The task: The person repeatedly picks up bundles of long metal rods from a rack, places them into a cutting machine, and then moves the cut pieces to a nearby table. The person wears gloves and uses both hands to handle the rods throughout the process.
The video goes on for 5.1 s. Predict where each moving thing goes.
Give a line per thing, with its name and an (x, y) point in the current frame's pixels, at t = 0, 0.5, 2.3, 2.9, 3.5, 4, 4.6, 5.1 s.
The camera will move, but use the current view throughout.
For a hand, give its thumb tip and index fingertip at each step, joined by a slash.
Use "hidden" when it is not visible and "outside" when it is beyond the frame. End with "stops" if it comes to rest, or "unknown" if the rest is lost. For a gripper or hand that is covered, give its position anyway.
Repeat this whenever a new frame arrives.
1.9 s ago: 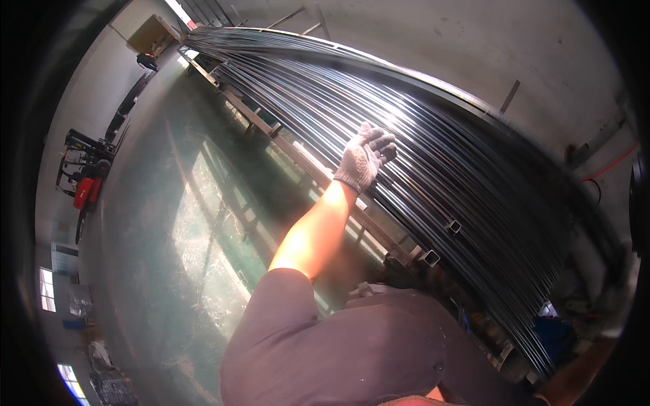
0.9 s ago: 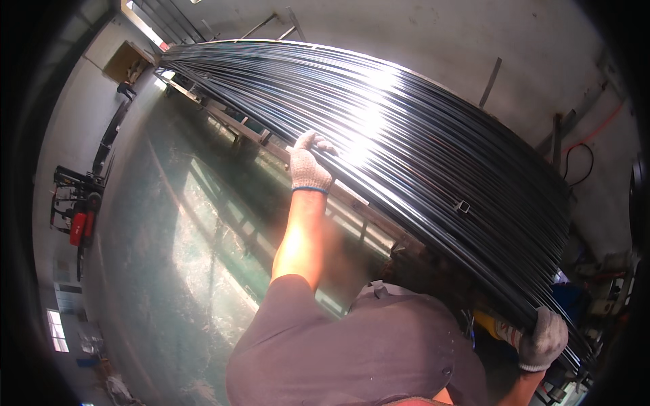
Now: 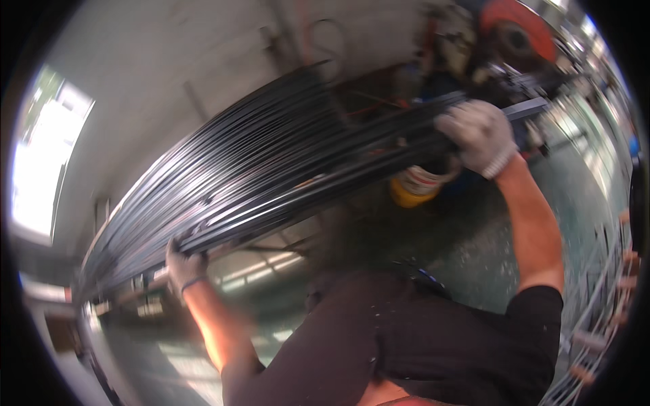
bundle of long dark metal rods: (315, 188) (405, 132) (414, 168) (414, 178) (431, 179) (481, 153) (420, 193) (406, 194)
left hand: (172, 234)/(181, 231) (231, 189)/(234, 184) (326, 170)/(313, 155) (321, 189)/(309, 182) (313, 181)/(301, 183) (298, 179)/(293, 182) (325, 181)/(317, 180) (317, 174)/(315, 167)
right hand: (454, 131)/(448, 125) (521, 112)/(517, 96) (552, 114)/(549, 108) (559, 116)/(554, 114) (560, 124)/(553, 118) (553, 130)/(550, 124) stops

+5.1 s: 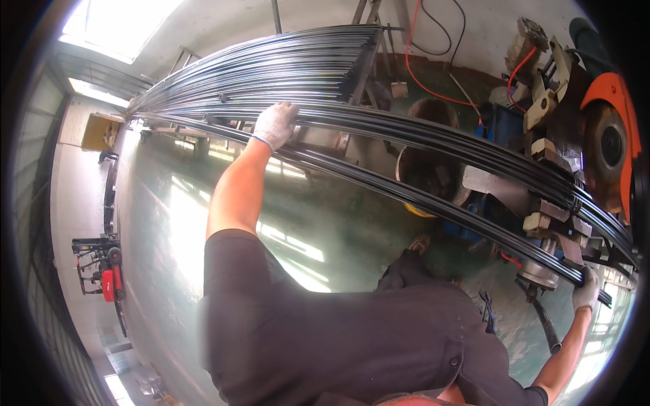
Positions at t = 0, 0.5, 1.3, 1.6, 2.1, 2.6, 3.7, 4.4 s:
bundle of long dark metal rods: (396, 190) (397, 188) (458, 211) (508, 222) (508, 232) (535, 244) (535, 248) (529, 247)
single long metal rod: hidden (255, 104) (400, 105) (558, 182) (496, 175) (547, 239) (570, 261) (556, 260)
left hand: (290, 121)/(293, 114) (285, 106)/(292, 98) (491, 122)/(484, 110) (594, 219)/(593, 207) (530, 205)/(522, 193) (576, 249)/(575, 241) (598, 282)/(598, 277) (553, 269)/(548, 255)
right hand: (584, 281)/(584, 270) (587, 284)/(586, 276) (577, 271)/(581, 257) (571, 260)/(573, 249) (558, 261)/(562, 252) (559, 258)/(560, 252) (559, 237)/(557, 225) (560, 265)/(559, 260)

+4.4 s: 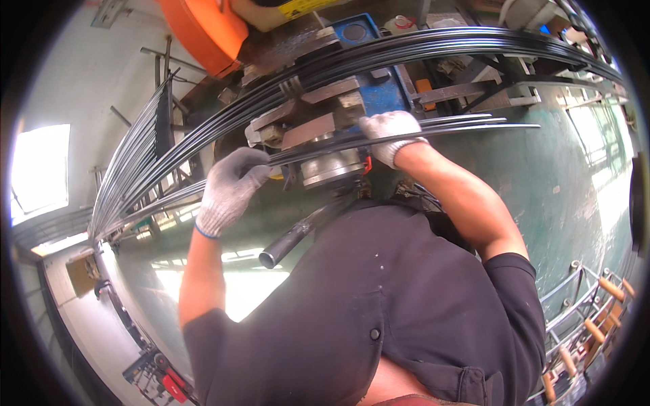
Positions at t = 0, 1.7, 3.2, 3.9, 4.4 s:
bundle of long dark metal rods: (295, 155) (284, 139) (382, 59) (462, 40) (514, 44)
left hand: (266, 170)/(266, 160) (253, 142)/(262, 130) (320, 230)/(326, 228) (384, 176)/(382, 178) (532, 105)/(531, 99)
right hand: (373, 137)/(373, 133) (390, 122)/(386, 106) (446, 40)/(441, 32) (501, 44)/(494, 34) (543, 48)/(537, 40)

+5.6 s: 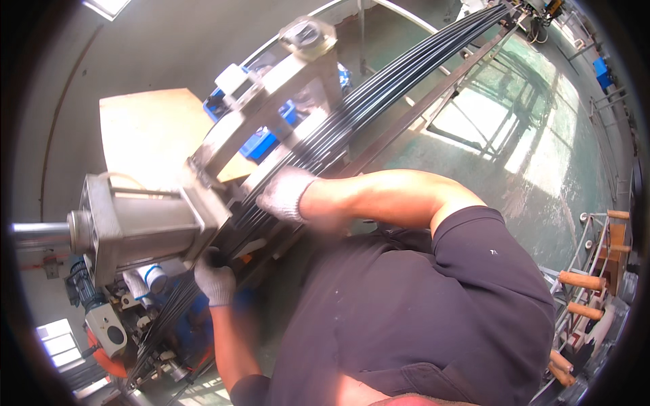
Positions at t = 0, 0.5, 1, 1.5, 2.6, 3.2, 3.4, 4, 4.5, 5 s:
bundle of long dark metal rods: (244, 223) (292, 170) (383, 93) (425, 54) (445, 47) (419, 64) (433, 59) (365, 104) stops
left hand: (218, 262)/(217, 251) (312, 199)/(305, 186) (383, 95)/(376, 83) (438, 46)/(433, 40) (477, 23)/(471, 18) (448, 48)/(434, 33) (459, 46)/(448, 25) (467, 103)/(454, 96) (451, 234)/(444, 237) (424, 268)/(419, 270)
right hand: (270, 200)/(262, 192) (368, 108)/(362, 109) (451, 40)/(446, 39) (477, 16)/(476, 18) (481, 19)/(477, 15) (484, 17)/(480, 9) (486, 15)/(483, 6) (489, 13)/(487, 8) (453, 93)/(447, 87) (359, 240)/(346, 242)

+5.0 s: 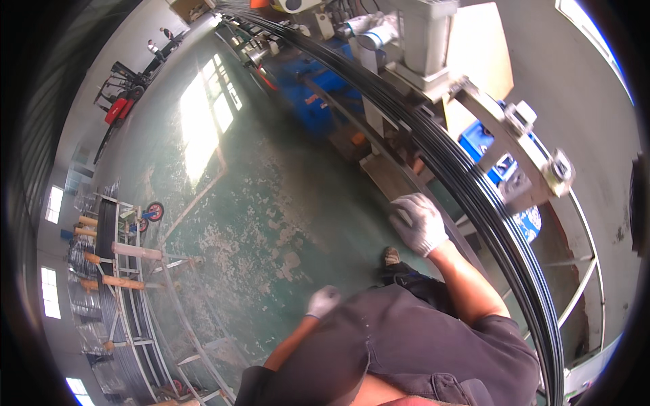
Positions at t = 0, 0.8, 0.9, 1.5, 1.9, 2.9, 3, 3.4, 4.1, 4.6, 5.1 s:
bundle of long dark metal rods: (381, 93) (308, 44) (310, 43) (311, 45) (226, 10) stops
left hand: (338, 293)/(336, 289) (257, 210)/(259, 211) (250, 197)/(252, 198) (245, 131)/(246, 135) (230, 125)/(232, 128) (210, 102)/(211, 104) (211, 98)/(212, 100) (204, 76)/(205, 78) (207, 68)/(208, 68) (203, 49)/(203, 50) (216, 29)/(216, 30)
right hand: (394, 219)/(395, 206) (308, 51)/(320, 28) (311, 53)/(326, 33) (327, 63)/(336, 48) (332, 92)/(343, 81) (228, 43)/(232, 41) (226, 42)/(229, 40) (230, 39)/(234, 38) (225, 15)/(229, 7) (234, 16)/(237, 11) (235, 16)/(238, 10)

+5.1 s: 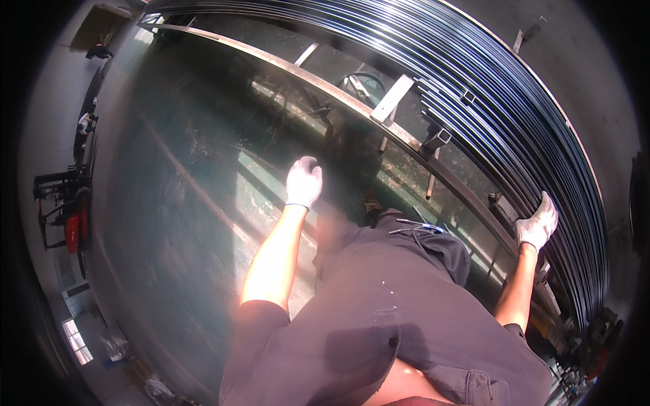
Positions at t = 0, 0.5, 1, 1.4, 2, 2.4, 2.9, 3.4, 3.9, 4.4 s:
thin rod tool with blue band: hidden hidden (300, 101) (271, 113) (333, 79) (349, 83) (354, 82) (360, 75) (364, 74) (354, 69)
left hand: (319, 169)/(314, 161) (338, 121)/(336, 118) (270, 103)/(272, 103) (200, 64)/(215, 69) (277, 44)/(280, 53) (291, 48)/(284, 51) (294, 46)/(290, 46) (301, 40)/(296, 40) (301, 42)/(298, 42) (289, 40)/(286, 40)
right hand: (528, 217)/(545, 192) (416, 269)/(437, 268) (364, 211)/(379, 209) (331, 152)/(338, 138) (385, 96)/(380, 95) (398, 97)/(392, 96) (399, 94)/(393, 95) (409, 93)/(404, 91) (411, 89)/(405, 91) (393, 75)/(386, 80)

